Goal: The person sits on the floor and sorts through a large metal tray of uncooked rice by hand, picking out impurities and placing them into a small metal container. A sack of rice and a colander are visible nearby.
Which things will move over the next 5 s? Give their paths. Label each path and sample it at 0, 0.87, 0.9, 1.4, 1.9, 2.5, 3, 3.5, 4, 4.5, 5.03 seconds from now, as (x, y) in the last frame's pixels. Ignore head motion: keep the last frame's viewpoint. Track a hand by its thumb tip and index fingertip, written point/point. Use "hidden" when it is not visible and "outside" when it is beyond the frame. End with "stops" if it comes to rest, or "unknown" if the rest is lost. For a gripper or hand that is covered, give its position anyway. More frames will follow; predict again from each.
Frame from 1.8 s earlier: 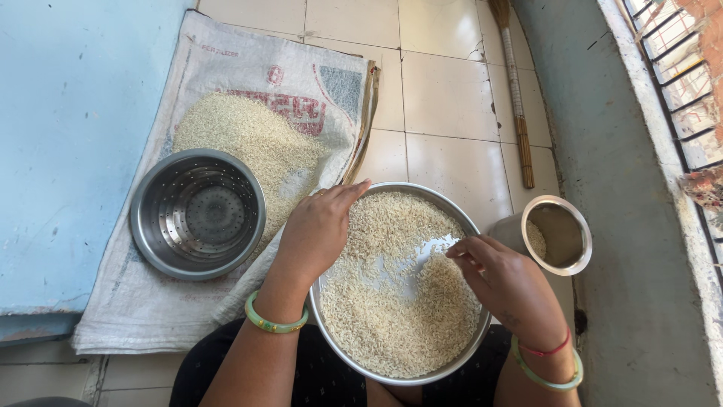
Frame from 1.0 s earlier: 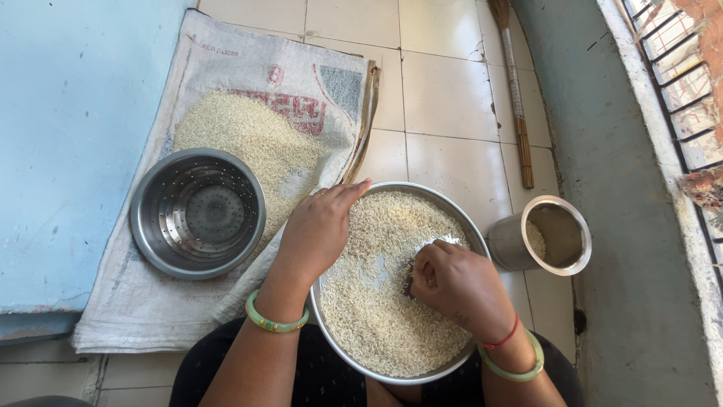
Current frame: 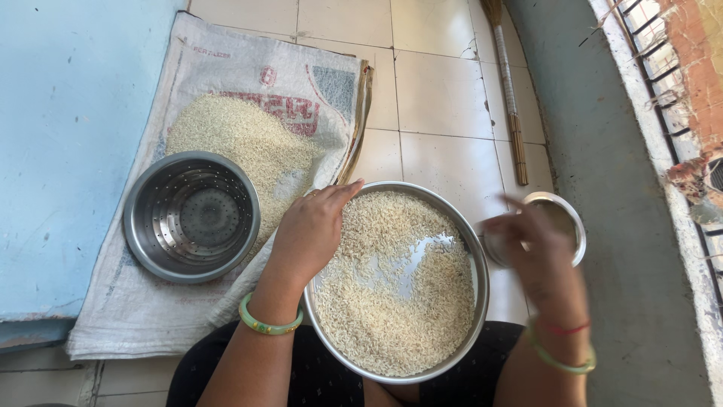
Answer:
right hand: (503, 233)/(496, 212) (390, 282)/(375, 241) (387, 284)/(374, 244) (449, 248)/(446, 239) (458, 246)/(444, 236) (438, 277)/(423, 269) (425, 260)/(414, 253) (403, 279)/(396, 240) (450, 241)/(446, 232) (458, 234)/(449, 219) (441, 262)/(440, 255)

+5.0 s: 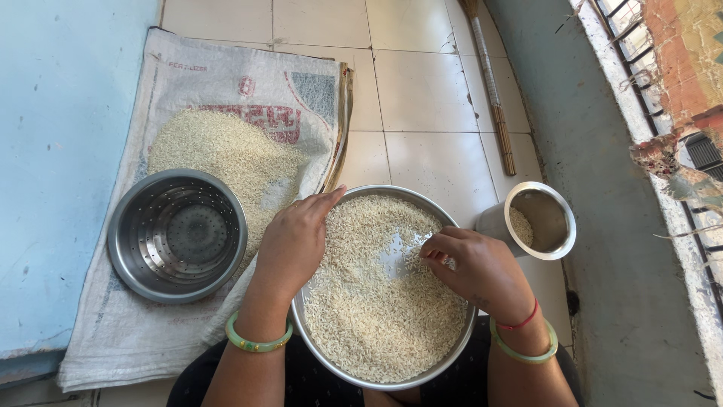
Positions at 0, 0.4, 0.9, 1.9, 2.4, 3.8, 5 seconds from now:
right hand: (428, 261)/(426, 254) (424, 262)/(423, 257) (432, 259)/(433, 251) (425, 260)/(426, 254) (425, 264)/(426, 256) (479, 230)/(474, 218) (447, 253)/(432, 243)

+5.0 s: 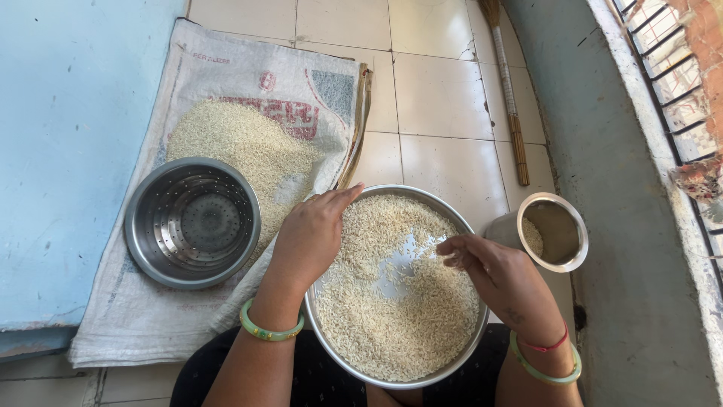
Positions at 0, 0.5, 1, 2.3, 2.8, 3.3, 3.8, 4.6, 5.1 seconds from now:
right hand: (462, 256)/(448, 246) (451, 248)/(440, 238) (440, 307)/(420, 297) (457, 255)/(441, 244) (438, 279)/(429, 272) (388, 299)/(368, 249) (421, 271)/(409, 262) (447, 247)/(435, 234) (435, 283)/(418, 276)

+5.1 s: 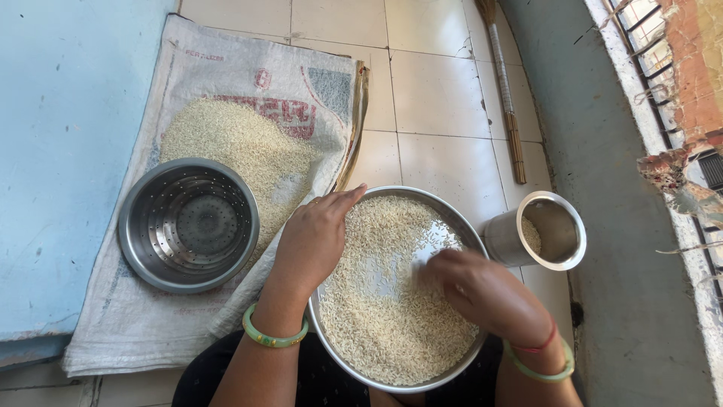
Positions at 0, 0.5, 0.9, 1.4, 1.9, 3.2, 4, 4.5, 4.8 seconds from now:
right hand: (439, 284)/(421, 278) (434, 280)/(407, 270) (428, 280)/(403, 266) (403, 271)/(402, 263) (444, 259)/(446, 248) (408, 279)/(387, 263) (408, 272)/(409, 265) (407, 275)/(410, 268) (414, 273)/(415, 266)

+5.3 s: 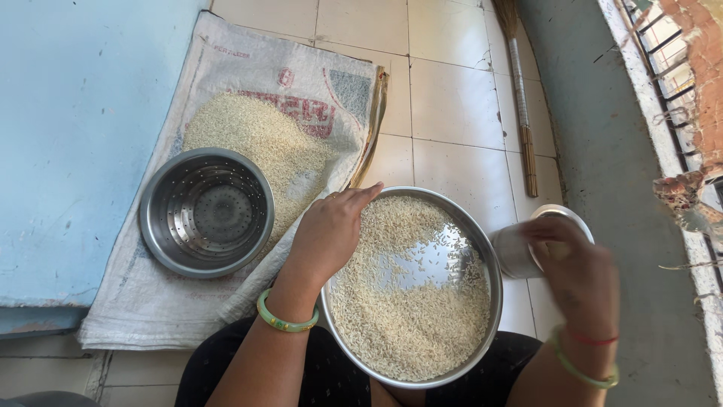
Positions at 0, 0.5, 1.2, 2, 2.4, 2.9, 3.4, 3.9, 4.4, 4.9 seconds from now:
right hand: (532, 241)/(529, 227) (497, 244)/(495, 230) (424, 279)/(403, 261) (425, 299)/(408, 299) (440, 287)/(427, 277) (414, 321)/(392, 311) (465, 267)/(451, 252) (468, 260)/(454, 248) (466, 257)/(455, 244) (418, 322)/(385, 313)

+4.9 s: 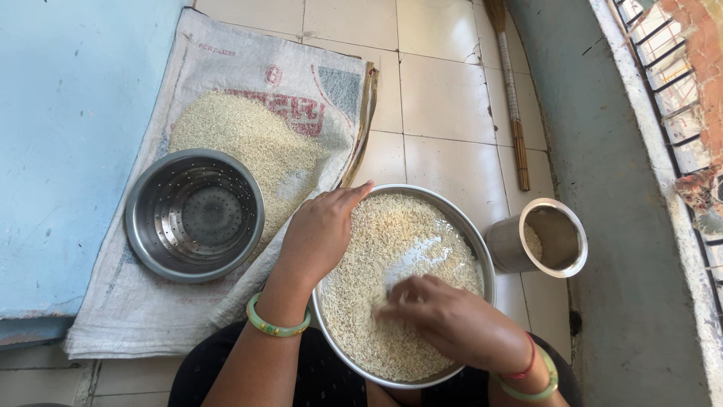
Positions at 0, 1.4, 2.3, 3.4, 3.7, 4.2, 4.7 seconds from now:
right hand: (412, 321)/(378, 312) (380, 302)/(359, 278) (446, 294)/(428, 283) (351, 273)/(353, 265) (355, 266)/(357, 261) (354, 275)/(355, 266) (359, 274)/(365, 265)

